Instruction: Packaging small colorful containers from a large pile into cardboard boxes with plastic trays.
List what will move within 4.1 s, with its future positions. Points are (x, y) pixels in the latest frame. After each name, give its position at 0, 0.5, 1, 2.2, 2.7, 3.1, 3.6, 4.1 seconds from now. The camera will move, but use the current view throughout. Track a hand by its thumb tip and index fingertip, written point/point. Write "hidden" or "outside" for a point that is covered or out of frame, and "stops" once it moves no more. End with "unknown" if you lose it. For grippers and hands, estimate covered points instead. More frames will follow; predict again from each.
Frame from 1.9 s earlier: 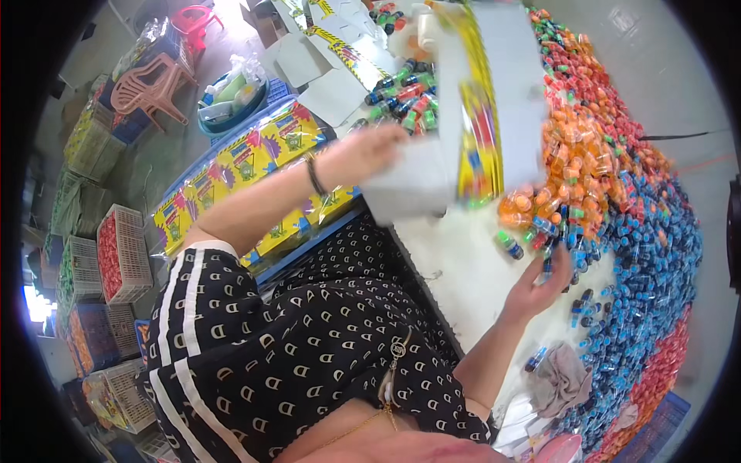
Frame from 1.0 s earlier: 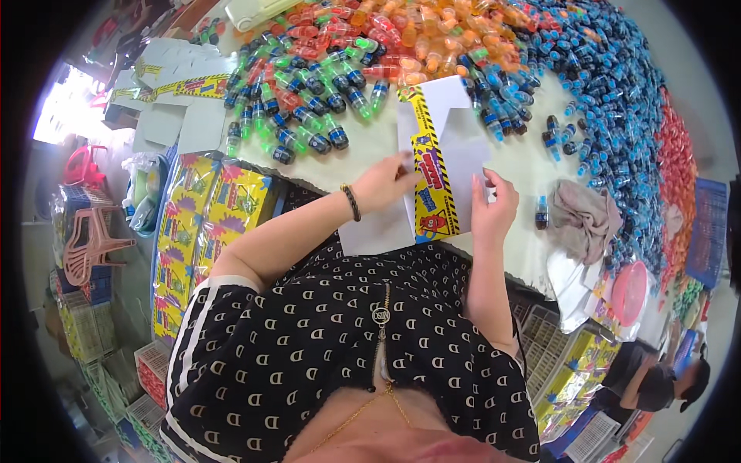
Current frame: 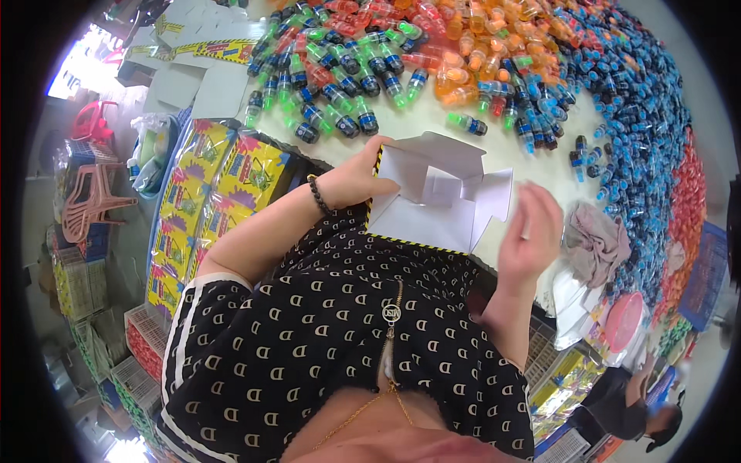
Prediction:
yellow printed cardboard box: (431, 194) (409, 210) (417, 212) (420, 209) (418, 196) stops
left hand: (397, 186)/(397, 145) (391, 189)/(405, 151) (405, 202)/(415, 142) (417, 181)/(424, 157) (298, 37)/(285, 38) (322, 32)/(307, 36) (379, 12)/(363, 16) (385, 18)/(364, 20)
right hand: (515, 206)/(527, 183) (439, 220)/(436, 184) (442, 235)/(480, 166) (506, 122)/(502, 113) (518, 75)/(515, 70) (428, 57)/(428, 56) (458, 14)/(449, 5) (445, 10)/outside

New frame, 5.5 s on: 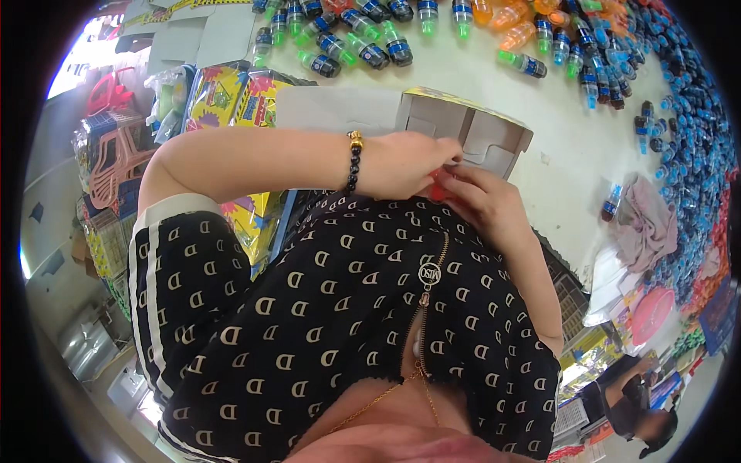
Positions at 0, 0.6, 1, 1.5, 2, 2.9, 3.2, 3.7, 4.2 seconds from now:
red candy bottle: (440, 185) (460, 187) (462, 199) stops
red candy bottle: hidden hidden hidden hidden outside (442, 25) (449, 35) (435, 123) hidden
dark bottle with green cap: hidden hidden hidden hidden hidden (484, 19) (489, 31) (463, 132) (429, 177)
dark bottle with green cap: hidden hidden hidden hidden hidden (574, 76) (565, 61) (584, 100) (587, 94)
left hand: (433, 180)/(444, 162) (448, 196)/(475, 155) outside outside outside (486, 23)/(488, 13) (498, 9)/(498, 12) (464, 150)/(475, 134) (421, 189)/(440, 170)
right hand: (454, 200)/(446, 179) (474, 205)/(473, 169) (496, 29)/(483, 14) outside (517, 69)/(512, 47) (587, 76)/(581, 65) (574, 66)/(569, 50) (595, 111)/(598, 105) (589, 99)/(593, 92)

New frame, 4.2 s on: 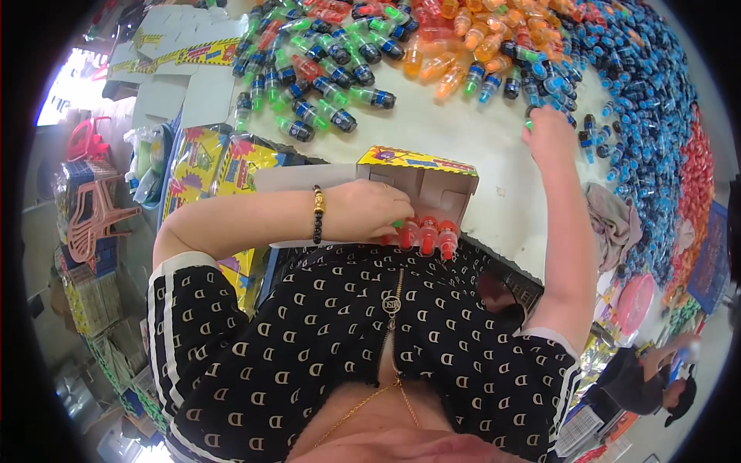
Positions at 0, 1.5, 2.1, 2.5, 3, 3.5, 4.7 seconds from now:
dark bottle with green cap: (399, 223) (382, 213) stops
dark bottle with green cap: (530, 123) (447, 226) stops
dark bottle with blue cap: hidden (489, 88) (487, 97) (485, 102) (483, 110) (470, 106) (388, 203)
dark bottle with blue cap: hidden hidden (506, 137) (515, 152) (523, 152) (568, 106) (414, 199)
orange candy bottle: hidden hidden hidden hidden (466, 105) (450, 101) hidden
left hand: (394, 235)/(408, 216) (436, 79)/(460, 83) (458, 96)/(491, 91) (476, 96)/(487, 95) (474, 116)/(486, 109) (467, 109)/(477, 97) (386, 218)/(401, 187)
right hand: (533, 127)/(535, 119) (560, 99)/(571, 92) (515, 140)/(532, 121) (528, 166)/(538, 155) (521, 151)/(532, 131) (561, 101)/(572, 91) (427, 212)/(417, 188)

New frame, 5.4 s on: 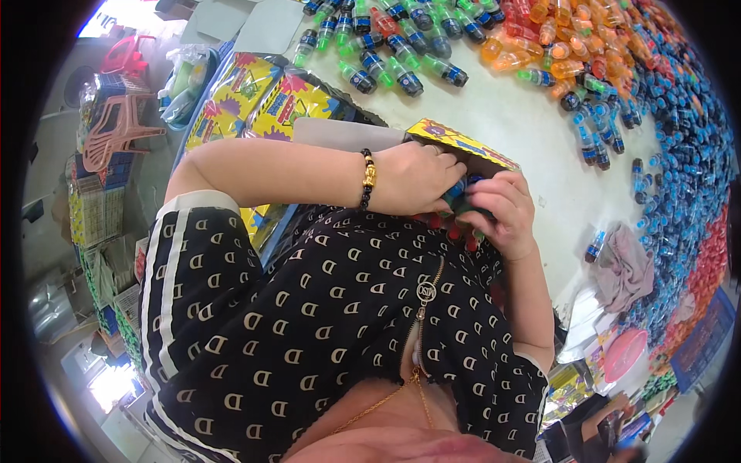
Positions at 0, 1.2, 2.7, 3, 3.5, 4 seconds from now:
dark bottle with blue cap: (459, 189) hidden (482, 171) stops
orange candy bottle: hidden hidden hidden hidden (525, 61) (491, 55)
orange candy bottle: hidden hidden (566, 59) (570, 67) (576, 83) (583, 103)
left hand: (441, 205)/(459, 170) (455, 201)/(487, 177) (500, 48)/(496, 39) (494, 58)/(495, 47) (508, 85)/(522, 92) (518, 66)/(517, 57)
right hand: (459, 215)/(469, 190) (515, 95)/(510, 92) (557, 56)/(581, 49) (560, 60)/(561, 46) (568, 92)/(566, 90) (582, 98)/(582, 89)

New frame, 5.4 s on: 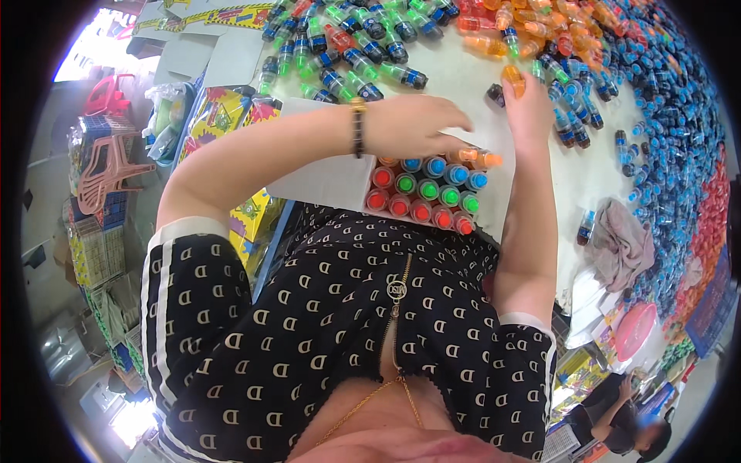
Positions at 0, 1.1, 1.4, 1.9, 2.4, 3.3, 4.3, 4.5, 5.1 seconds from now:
yellow printed cardboard box: (426, 179) (425, 174) (423, 175) (430, 179) (445, 169) (449, 173) (440, 174) stops
clear plastic bag: hidden hidden hidden hidden (583, 300) (593, 240) (451, 95) (440, 87) (438, 91)
orange candy bottle: (513, 79) (492, 149) (483, 161) (495, 167) (506, 174) stops
left hand: (460, 145)/(463, 127) (324, 102)/(331, 93) (300, 94)/(335, 99) (376, 164)/(383, 123) (431, 166)/(473, 147) (472, 192)/(485, 182) (397, 78)/(403, 113) (405, 100)/(403, 113) (382, 94)/(402, 77)
right hand: (510, 80)/(529, 74) (499, 145)/(503, 136) (484, 163)/(489, 147) (479, 153)/(479, 123) (593, 272)/(596, 274) (610, 222)/(609, 221) (451, 131)/(453, 124) (444, 127)/(454, 123) (474, 104)/(482, 95)

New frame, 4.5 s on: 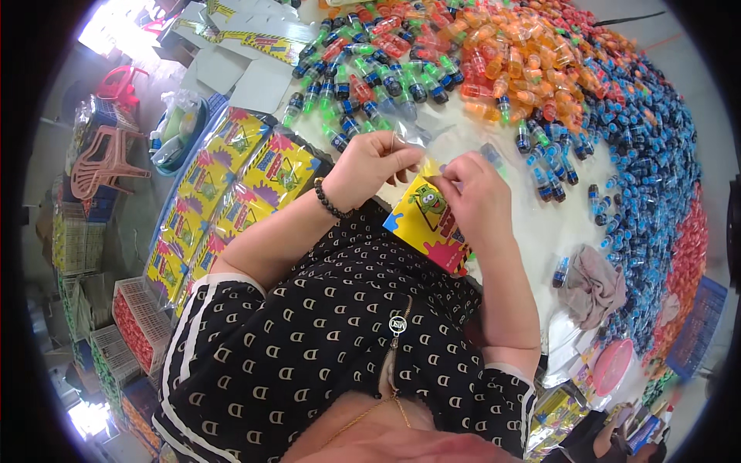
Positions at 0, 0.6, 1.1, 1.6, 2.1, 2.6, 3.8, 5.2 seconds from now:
yellow printed cardboard box: (433, 225) (433, 225) (433, 225) (433, 225) (431, 239) (431, 234) (384, 222) (240, 151)
clear plastic bag: (446, 145) (445, 148) (502, 141) (467, 162) (444, 195) (445, 200) (397, 191) (246, 139)
red candy bottle: (456, 268) (456, 268) (456, 268) (456, 268) (456, 289) (453, 284) hidden hidden
dark bottle with green cap: (465, 250) (465, 250) (465, 250) (465, 250) (465, 272) (461, 269) hidden hidden
dark bottle with blue cap: (475, 234) (475, 234) (475, 234) (475, 234) (476, 253) (472, 251) hidden hidden
orange candy bottle: (492, 222) (492, 222) (492, 222) (492, 222) (487, 227) (482, 233) hidden hidden
left hand: (417, 153)/(413, 163) (399, 145)/(418, 133) (414, 124)/(419, 123) (413, 172)/(412, 167) (384, 215)/(383, 207) (371, 230)/(379, 221) (361, 214)/(356, 196) (268, 165)/(241, 128)
right hand: (446, 178)/(454, 175) (471, 160)/(479, 153) (552, 216)/(545, 193) (485, 237)/(487, 229) (474, 264)/(478, 254) (471, 274)/(473, 268) (502, 200)/(479, 192) (426, 204)/(421, 195)

